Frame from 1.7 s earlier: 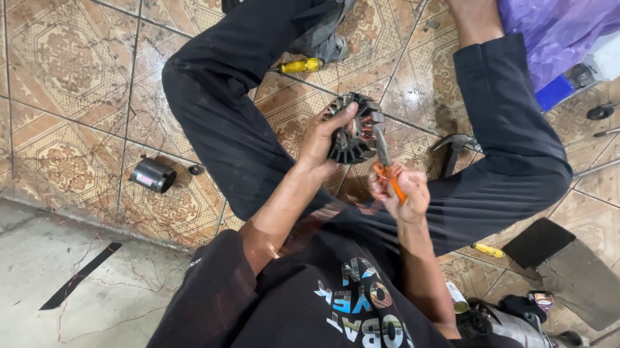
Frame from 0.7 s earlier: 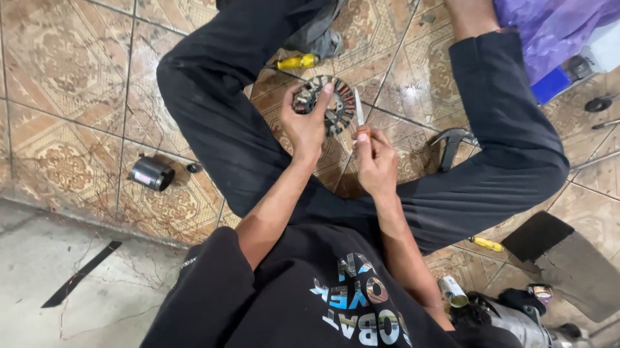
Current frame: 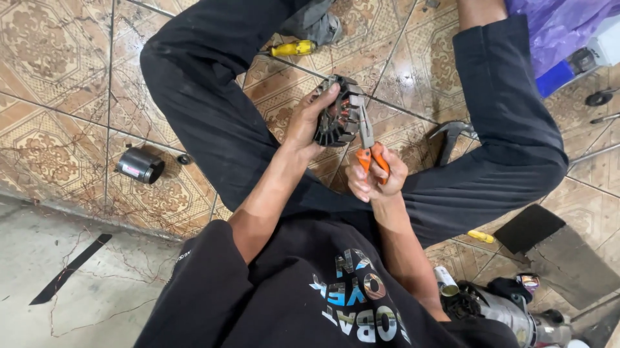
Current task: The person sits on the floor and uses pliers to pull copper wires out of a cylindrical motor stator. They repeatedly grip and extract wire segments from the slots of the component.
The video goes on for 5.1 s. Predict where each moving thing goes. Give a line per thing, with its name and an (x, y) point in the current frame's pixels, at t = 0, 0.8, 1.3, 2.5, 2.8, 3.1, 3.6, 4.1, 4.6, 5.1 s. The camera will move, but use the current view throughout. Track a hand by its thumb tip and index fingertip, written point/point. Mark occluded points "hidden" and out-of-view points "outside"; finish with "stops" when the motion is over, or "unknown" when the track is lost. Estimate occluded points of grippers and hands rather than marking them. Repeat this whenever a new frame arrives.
round motor stator with copper windings: (338, 111) (333, 107) (332, 108) (346, 117) (328, 114) (323, 117) (321, 117) (323, 117) (327, 122) (326, 115)
orange-handled needle-nose pliers: (369, 150) (366, 136) (364, 141) (385, 152) (376, 174) (363, 175) (366, 175) (362, 179) (364, 169) (366, 158)
left hand: (339, 83)/(338, 94) (331, 76)/(334, 87) (326, 80)/(336, 85) (351, 100)/(337, 77) (328, 99)/(319, 75) (320, 104)/(312, 73) (316, 104)/(308, 74) (323, 106)/(313, 76) (332, 116)/(321, 83) (330, 100)/(320, 77)
right hand: (387, 148)/(386, 177) (382, 136)/(378, 165) (368, 151)/(358, 172) (391, 164)/(379, 184) (394, 179)/(379, 191) (383, 172)/(380, 190) (390, 175)/(394, 209) (388, 179)/(379, 191) (383, 171)/(387, 198) (360, 170)/(355, 164)

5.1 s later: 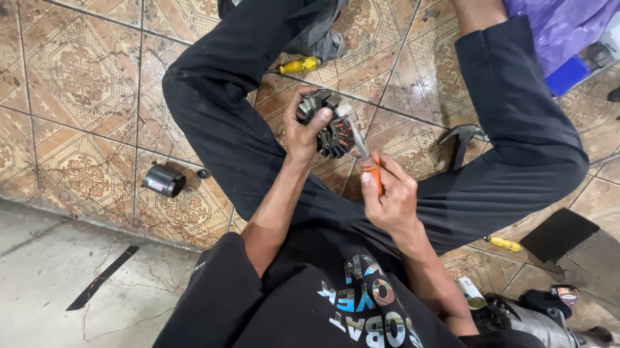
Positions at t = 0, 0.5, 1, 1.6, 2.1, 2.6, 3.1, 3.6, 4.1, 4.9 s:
orange-handled needle-nose pliers: (367, 162) (359, 173) (357, 180) (356, 170) (351, 168) (344, 175) (342, 171) (344, 173) (349, 167) (342, 173)
left hand: (330, 109)/(320, 89) (310, 112)/(314, 91) (309, 112)/(312, 89) (321, 113)/(318, 88) (317, 114)/(312, 89) (303, 114)/(315, 90) (323, 112)/(317, 86) (319, 113)/(318, 89) (327, 109)/(319, 89) (323, 113)/(325, 91)
right hand: (362, 174)/(357, 169) (380, 172)/(373, 183) (379, 178)/(384, 210) (373, 176)/(374, 207) (352, 177)/(337, 192) (367, 177)/(376, 211) (341, 181)/(333, 198) (364, 177)/(372, 210) (345, 179)/(337, 183) (359, 176)/(342, 192)

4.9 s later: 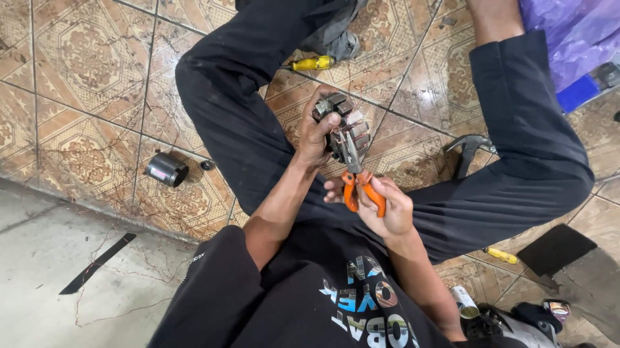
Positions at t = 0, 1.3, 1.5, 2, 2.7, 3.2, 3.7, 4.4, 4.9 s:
round motor stator with copper windings: (341, 127) (343, 120) (348, 123) (346, 122) (349, 109) (371, 114) (384, 123) (370, 113) (378, 120)
orange-handled needle-nose pliers: (356, 175) (357, 164) (368, 169) (384, 152) (397, 152) (404, 143) (412, 159) (399, 144) (406, 151)
left hand: (339, 114)/(342, 92) (342, 100)/(346, 89) (357, 97)/(363, 95) (348, 98)/(335, 100) (352, 86)/(337, 93) (385, 93)/(363, 92) (397, 95)/(389, 105) (383, 92)/(362, 92) (388, 93)/(383, 104)
right hand: (372, 179)/(355, 195) (355, 175)/(353, 176) (380, 180)/(376, 208) (397, 166)/(393, 181) (393, 160)/(387, 180) (402, 146)/(393, 174) (428, 160)/(418, 167) (392, 152)/(388, 169) (420, 155)/(406, 159)

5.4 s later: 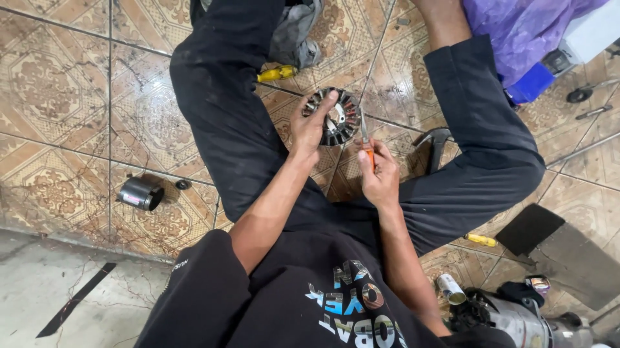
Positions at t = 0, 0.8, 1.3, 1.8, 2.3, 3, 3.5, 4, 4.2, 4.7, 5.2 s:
round motor stator with copper windings: (332, 117) (345, 126) (338, 126) (341, 128) (338, 117) (324, 113) (326, 113) (333, 117) (333, 118) (347, 130) (333, 124)
orange-handled needle-nose pliers: (367, 146) (380, 157) (380, 152) (383, 157) (378, 165) (376, 152) (370, 152) (368, 149) (368, 150) (384, 157) (374, 150)
long kinked copper wire strand: hidden hidden hidden hidden hidden hidden hidden (463, 78) (447, 54) (437, 64) hidden
left hand: (330, 95)/(319, 100) (352, 102)/(351, 113) (347, 105)/(338, 106) (356, 112)/(342, 100) (354, 99)/(338, 94) (330, 88)/(323, 90) (337, 91)/(323, 87) (343, 98)/(327, 92) (346, 97)/(333, 97) (363, 109)/(357, 109) (347, 111)/(330, 98)
right hand: (360, 152)/(360, 168) (395, 160)/(379, 169) (391, 155)/(383, 184) (382, 163)/(378, 186) (373, 169)/(370, 178) (384, 153)/(373, 178) (370, 157)/(366, 184) (372, 151)/(365, 182) (377, 149)/(371, 182) (402, 159)/(394, 191) (374, 158)/(373, 178)

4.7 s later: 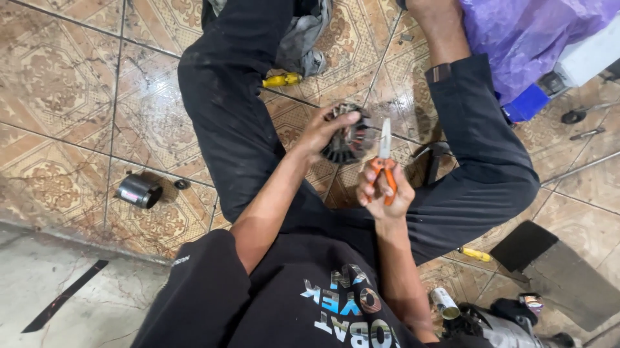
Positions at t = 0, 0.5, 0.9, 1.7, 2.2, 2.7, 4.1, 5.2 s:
round motor stator with copper windings: (348, 133) (334, 127) (330, 122) (332, 126) (335, 129) (336, 127) (336, 124) (326, 114)
orange-handled needle-nose pliers: (383, 162) (372, 155) (366, 172) (368, 174) (365, 173) (366, 167) (353, 167) (360, 156)
long kinked copper wire strand: (436, 74) hidden hidden (305, 9) (302, 12) (299, 15) (241, 88) (231, 103)
left hand: (364, 114)/(358, 114) (348, 115)/(332, 103) (334, 103)/(329, 98) (332, 111)/(331, 103) (339, 113)/(337, 103) (347, 111)/(340, 100) (345, 100)/(343, 104) (329, 88)/(328, 98)
right hand: (400, 165)/(392, 196) (373, 163)/(371, 183) (382, 170)/(359, 189) (385, 175)/(386, 205) (382, 172)/(383, 204) (365, 174)/(357, 195) (364, 171)/(355, 192) (357, 165)/(351, 185)

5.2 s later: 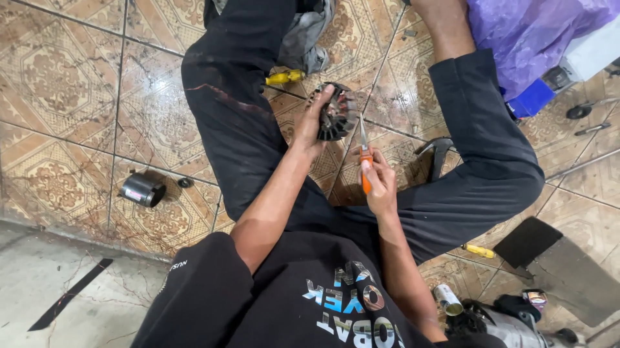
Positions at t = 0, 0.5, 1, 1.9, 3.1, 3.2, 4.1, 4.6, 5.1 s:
round motor stator with copper windings: (332, 111) (343, 118) (352, 126) (335, 114) (326, 113) (324, 114) (331, 120) stops
orange-handled needle-nose pliers: (365, 154) (369, 151) (387, 154) (366, 157) (358, 159) (364, 157) (353, 158) (351, 163) (348, 167)
long kinked copper wire strand: (237, 101) (244, 86) (455, 76) (276, 42) (254, 108) (253, 107) (255, 114) stops
left hand: (335, 85)/(334, 96) (346, 93)/(344, 105) (364, 103)/(361, 112) (340, 91)/(339, 101) (319, 87)/(333, 91) (315, 87)/(330, 94) (327, 101)/(335, 100) (331, 99)/(332, 89) (321, 103)/(329, 98)
right hand: (363, 163)/(356, 182) (375, 148)/(369, 178) (402, 158)/(385, 165) (384, 162)/(384, 192) (368, 161)/(364, 188) (378, 162)/(380, 196) (370, 160)/(370, 189) (344, 173)/(344, 171) (364, 170)/(361, 180)

